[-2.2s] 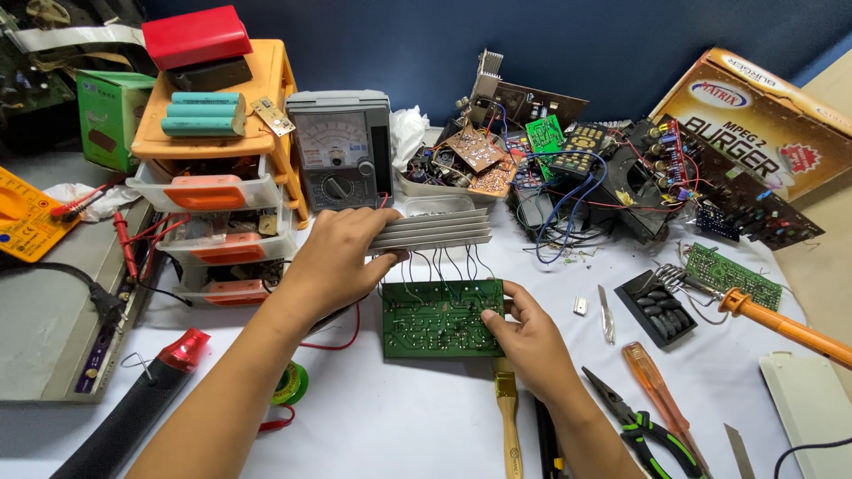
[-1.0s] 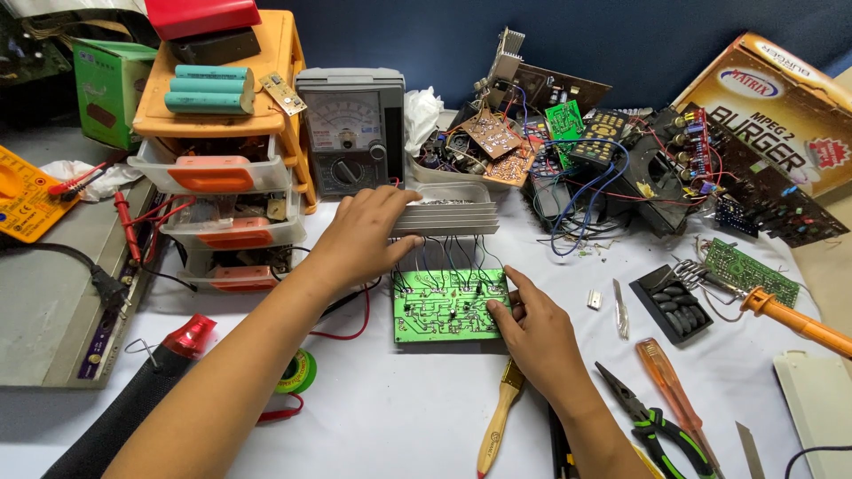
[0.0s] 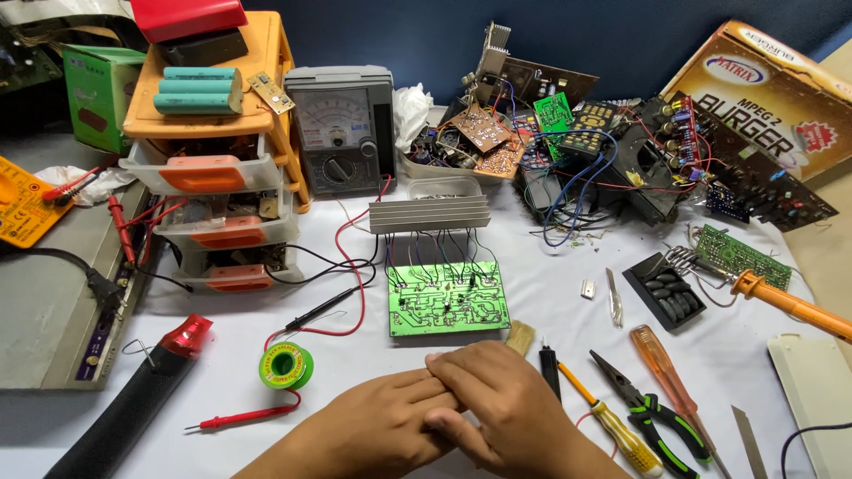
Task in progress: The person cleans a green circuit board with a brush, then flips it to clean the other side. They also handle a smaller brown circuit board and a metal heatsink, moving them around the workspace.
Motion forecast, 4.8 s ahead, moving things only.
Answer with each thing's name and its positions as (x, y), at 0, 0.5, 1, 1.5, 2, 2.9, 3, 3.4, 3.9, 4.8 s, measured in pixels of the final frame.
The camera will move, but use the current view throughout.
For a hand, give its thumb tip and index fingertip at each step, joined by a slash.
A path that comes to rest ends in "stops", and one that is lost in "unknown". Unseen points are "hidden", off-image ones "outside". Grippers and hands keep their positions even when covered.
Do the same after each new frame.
small brown circuit board with capacitors: (481, 128) (481, 128) (481, 128) (481, 128) (481, 128) (481, 128) (481, 128) (481, 128) (481, 128) (487, 80)
left hand: (451, 423)/(434, 434) (354, 325)/(386, 310) (344, 335)/(375, 317) (341, 332)/(366, 317) (341, 347)/(361, 334) (357, 337)/(376, 328) (356, 339)/(375, 330) (363, 350)/(374, 331) stops
right hand: (433, 414)/(429, 363) (484, 340)/(475, 302) (473, 344)/(469, 310) (476, 349)/(472, 317) (486, 337)/(483, 313) (543, 75)/(550, 73) (542, 86)/(548, 84) (546, 110)/(560, 96) (526, 35)/(521, 22) (494, 38)/(502, 18)

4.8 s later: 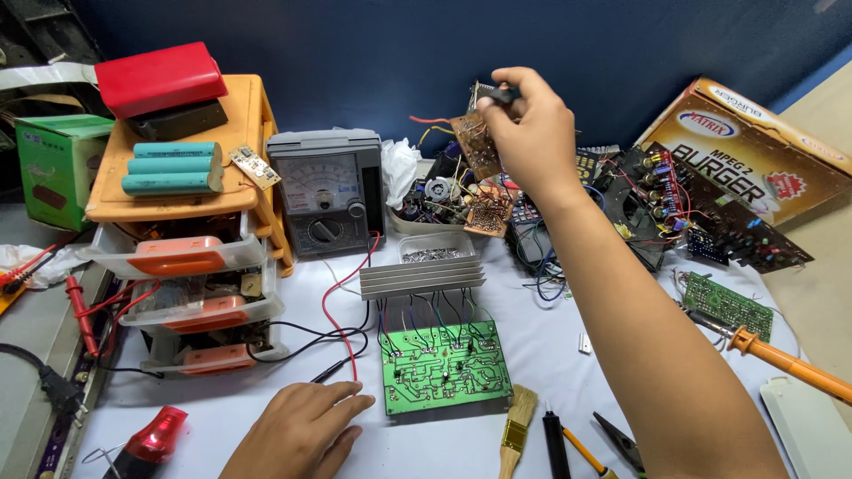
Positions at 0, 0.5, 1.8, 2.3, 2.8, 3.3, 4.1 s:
small brown circuit board with capacitors: (478, 144) (452, 307) (423, 408) (422, 406) (422, 402) (424, 400) (369, 373)
left hand: (354, 427)/(369, 399) (389, 418)/(374, 346) (394, 407)/(422, 369) (394, 405)/(420, 367) (395, 398)/(426, 361) (396, 397)/(424, 361) (338, 376)/(363, 338)
right hand: (484, 104)/(490, 84) (471, 253)/(459, 232) (460, 416)/(448, 380) (454, 419)/(446, 377) (454, 418)/(444, 379) (454, 417)/(445, 373) (496, 371)/(497, 337)

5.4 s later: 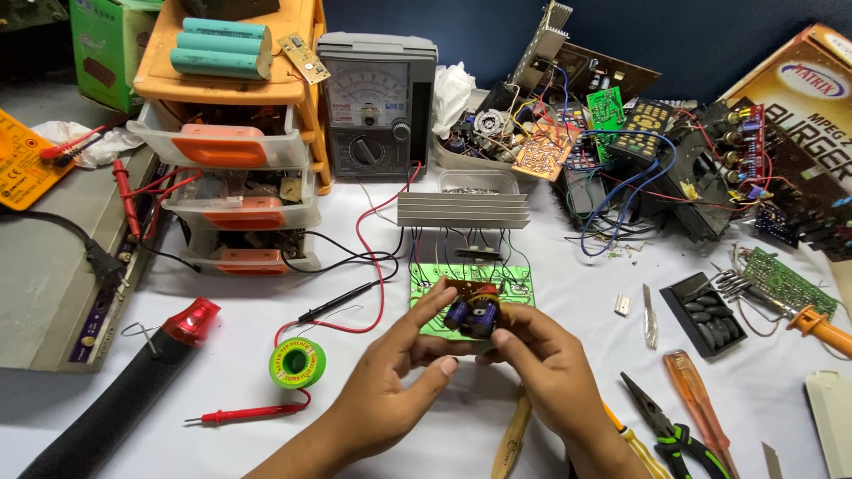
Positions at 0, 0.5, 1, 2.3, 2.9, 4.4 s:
large green circuit board: (470, 286) (470, 286) (470, 286) (470, 286) (470, 286) (495, 282)
small brown circuit board with capacitors: (473, 310) (494, 297) (475, 320) (584, 271) (585, 270) (607, 270)
left hand: (448, 364)/(454, 295) (437, 355)/(459, 328) (446, 350)/(436, 281) (403, 321)/(378, 258) (407, 323)/(377, 260) (422, 268)/(425, 261)
right hand: (499, 335)/(489, 312) (517, 317)/(509, 301) (500, 332)/(492, 317) (602, 296)/(603, 274) (603, 295)/(602, 275) (624, 302)/(625, 280)

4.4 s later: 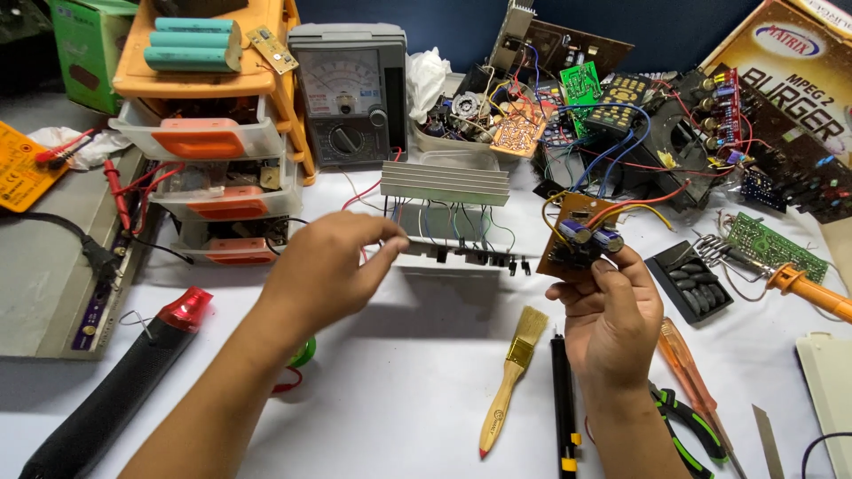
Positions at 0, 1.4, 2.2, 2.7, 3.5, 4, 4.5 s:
large green circuit board: (463, 253) (459, 175) (458, 164) stops
left hand: (397, 246)/(401, 240) (381, 140)/(390, 159) (377, 129)/(387, 148) (378, 125)/(386, 145) (378, 123)/(386, 141) (377, 133)/(387, 145) (376, 133)/(386, 144)

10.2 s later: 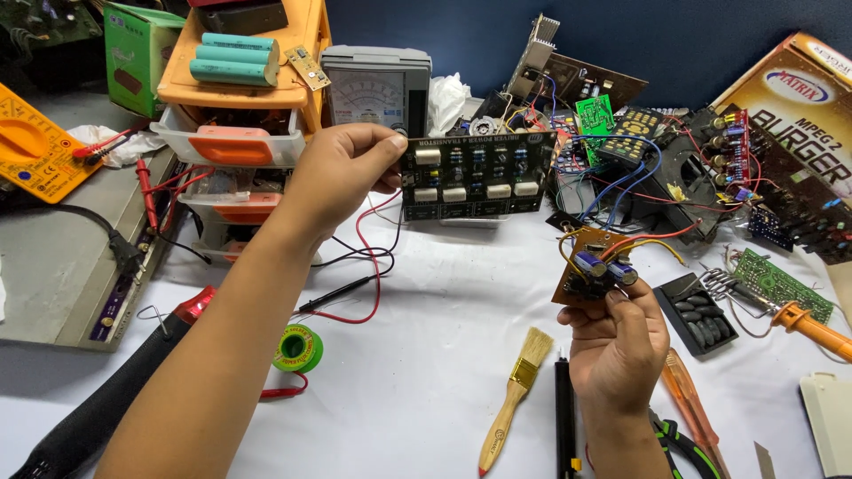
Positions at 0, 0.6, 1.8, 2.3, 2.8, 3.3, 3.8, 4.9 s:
large green circuit board: (477, 176) (455, 275) (458, 319) (458, 320) (458, 320) (458, 320) (459, 316) (488, 239)
finned metal heatsink: hidden (454, 197) (445, 232) (445, 232) (449, 231) (447, 227) (455, 220) (463, 197)
small brown circuit board with capacitors: (591, 269) (602, 267) (595, 268) (581, 265) (583, 283) (577, 300) stops
small clear plastic tub of metal bits: (471, 222) (471, 222) (471, 222) (471, 222) (471, 222) (474, 202) (480, 206) (482, 185)
left hand: (402, 142)/(409, 156) (393, 267)/(400, 262) (392, 339)/(397, 346) (416, 269)/(418, 237) (421, 252)/(422, 218) (420, 245)/(424, 215) (438, 219)/(437, 203) (432, 178)/(429, 195)
right hand: (613, 298)/(607, 273) (622, 300)/(613, 273) (616, 301)/(610, 276) (608, 280)/(603, 264) (614, 289)/(609, 273) (506, 223)/(497, 193) (511, 202)/(500, 195) (514, 201)/(495, 196)

